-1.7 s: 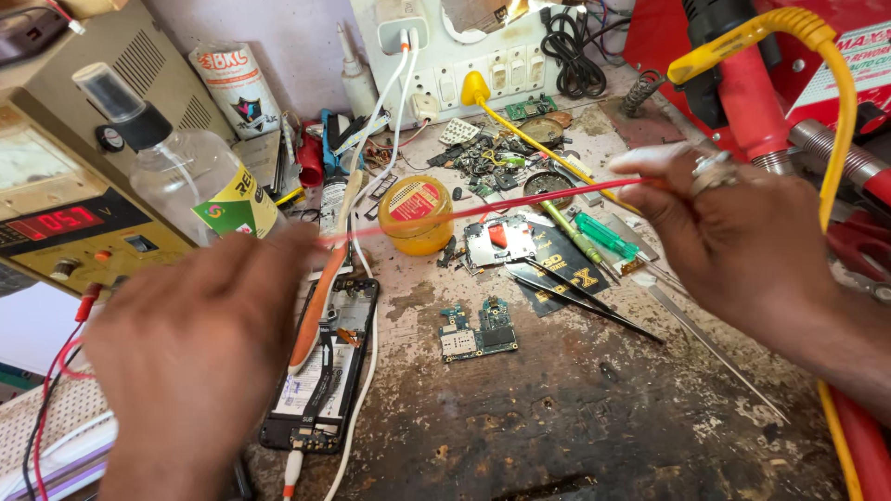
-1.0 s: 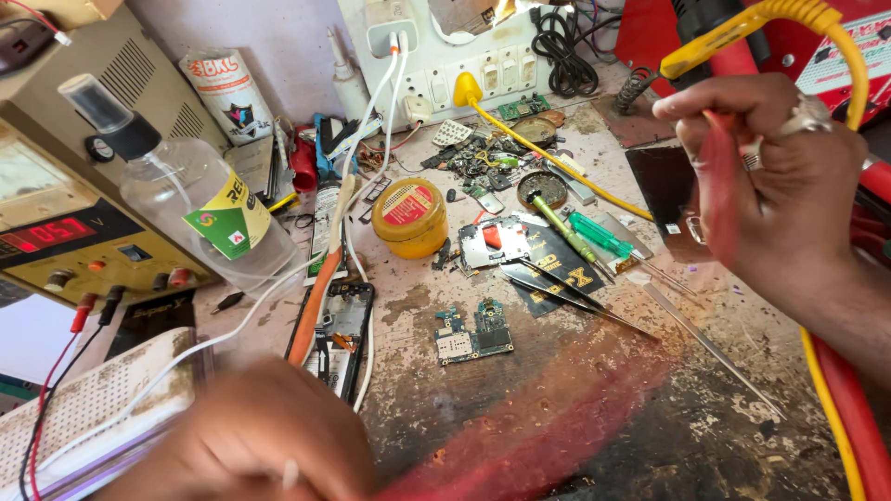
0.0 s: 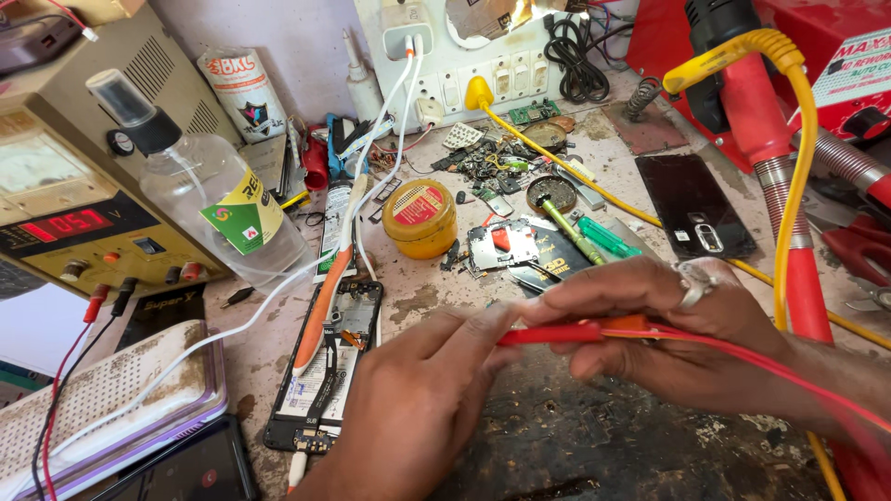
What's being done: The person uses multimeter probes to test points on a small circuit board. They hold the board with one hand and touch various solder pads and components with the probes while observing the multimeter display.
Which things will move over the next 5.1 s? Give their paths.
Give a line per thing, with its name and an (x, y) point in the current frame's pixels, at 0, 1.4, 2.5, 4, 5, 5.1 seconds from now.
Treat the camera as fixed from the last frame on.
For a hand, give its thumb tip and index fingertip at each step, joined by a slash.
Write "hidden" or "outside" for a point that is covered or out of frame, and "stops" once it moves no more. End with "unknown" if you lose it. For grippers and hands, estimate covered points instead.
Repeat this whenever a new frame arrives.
red test probe: (550, 334) (496, 394) (405, 377) (414, 372) stops
orange test probe with indicator light: (606, 326) (601, 392) (643, 370) (635, 372) stops
left hand: (504, 353)/(507, 301) (554, 435)/(550, 346) (460, 371)/(456, 349) (460, 368)/(450, 360) stops
right hand: (580, 363)/(565, 309) (629, 489)/(606, 402) (581, 373)/(572, 342) (590, 382)/(586, 355) stops

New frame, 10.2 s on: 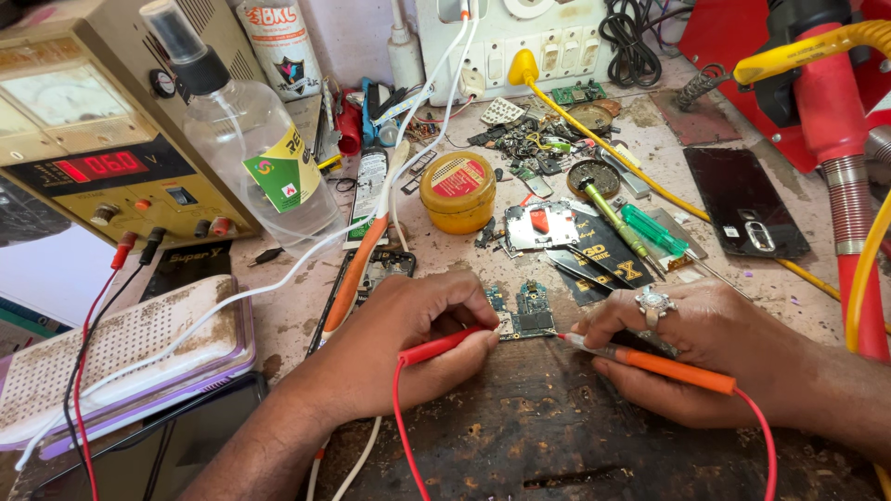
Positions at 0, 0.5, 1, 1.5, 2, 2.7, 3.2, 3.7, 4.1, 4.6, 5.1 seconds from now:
right hand: (612, 371)/(603, 343) (613, 367)/(609, 345) (612, 369)/(611, 346) (616, 367)/(616, 346) (615, 366)/(623, 347) (611, 368)/(620, 349) (603, 370)/(617, 349) (606, 368)/(612, 354) (603, 371)/(608, 353) (600, 371)/(609, 351) (604, 367)/(618, 350)

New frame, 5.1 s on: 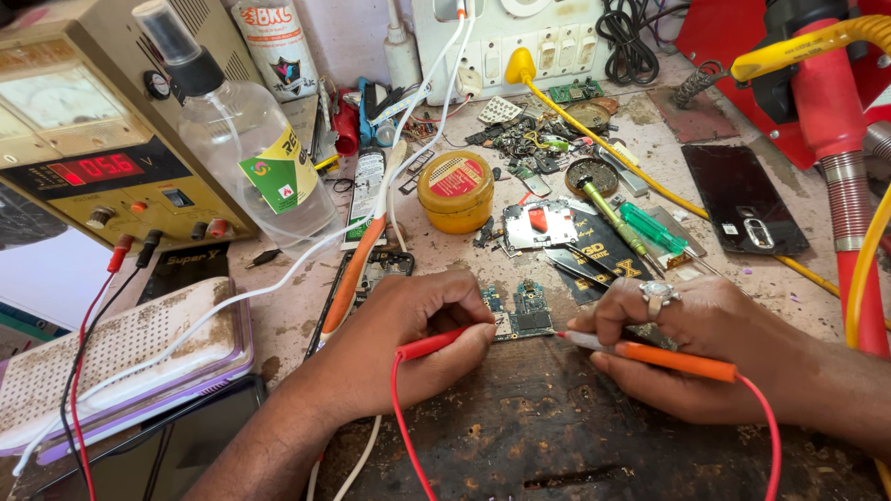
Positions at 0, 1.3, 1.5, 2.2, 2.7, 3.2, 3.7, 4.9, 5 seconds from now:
orange test probe with indicator light: (651, 355) (654, 354) (657, 356) (654, 356) (657, 353) (651, 340) (649, 341) (642, 343) (637, 341)
right hand: (604, 366)/(618, 348) (608, 366)/(619, 347) (609, 370)/(619, 348) (608, 369)/(617, 348) (605, 360)/(625, 346) (609, 346)/(627, 334) (604, 350)/(618, 333) (595, 353)/(611, 334) (595, 354)/(602, 334)

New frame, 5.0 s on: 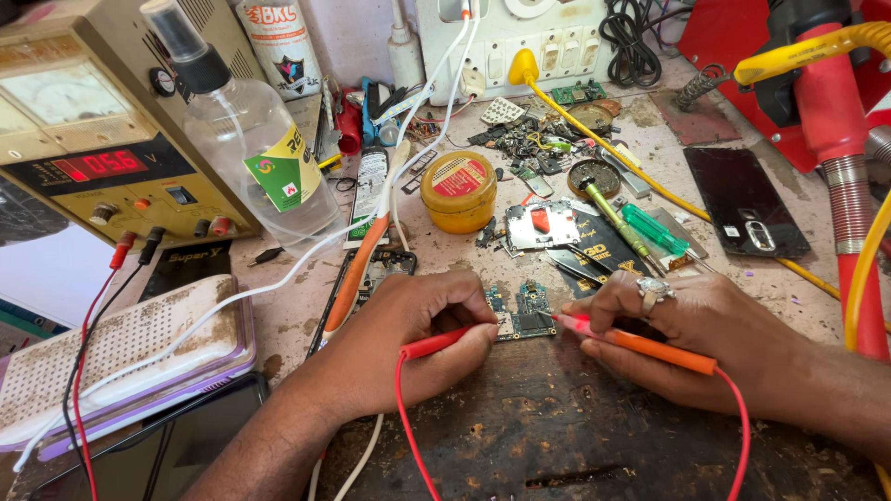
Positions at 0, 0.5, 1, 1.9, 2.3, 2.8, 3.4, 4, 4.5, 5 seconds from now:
right hand: (595, 355)/(603, 335) (597, 352)/(609, 341) (591, 354)/(607, 336) (606, 339)/(604, 311) (610, 356)/(608, 335) (620, 360)/(617, 339) stops

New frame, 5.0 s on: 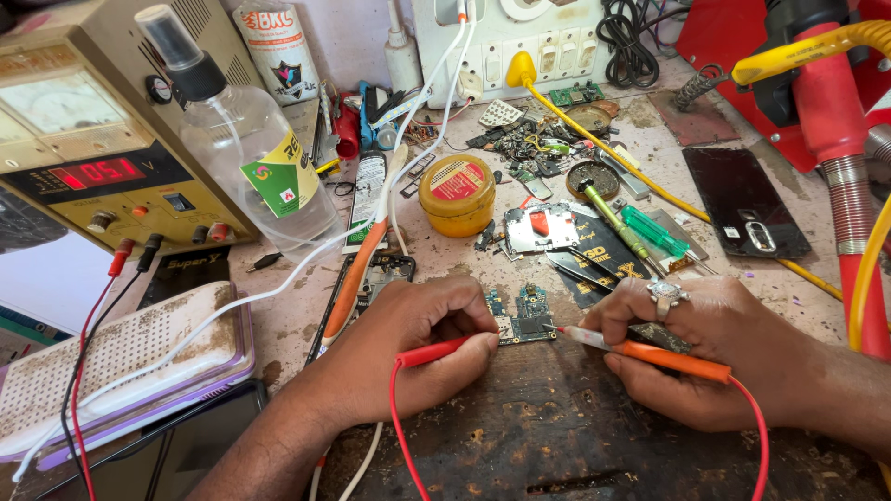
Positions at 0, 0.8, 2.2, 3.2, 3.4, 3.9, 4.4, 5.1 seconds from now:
red test probe: (441, 351) (443, 350) (445, 350) (527, 400) (552, 424) (511, 380) (449, 330) (441, 324)
orange test probe with indicator light: (647, 352) (649, 352) (657, 359) (635, 343) (637, 348) (668, 324) (674, 354) (665, 360)
left hand: (489, 345)/(479, 341) (490, 344)/(483, 342) (491, 346)/(483, 343) (530, 376)/(551, 333) (555, 398)/(577, 359) (534, 356)/(538, 324) (494, 334)/(494, 322) (481, 329)/(476, 321)
right hand: (619, 366)/(621, 344) (620, 367)/(622, 345) (623, 369)/(634, 350) (600, 369)/(578, 312) (602, 369)/(584, 323) (621, 351)/(611, 306) (612, 358)/(598, 324) (613, 366)/(605, 330)

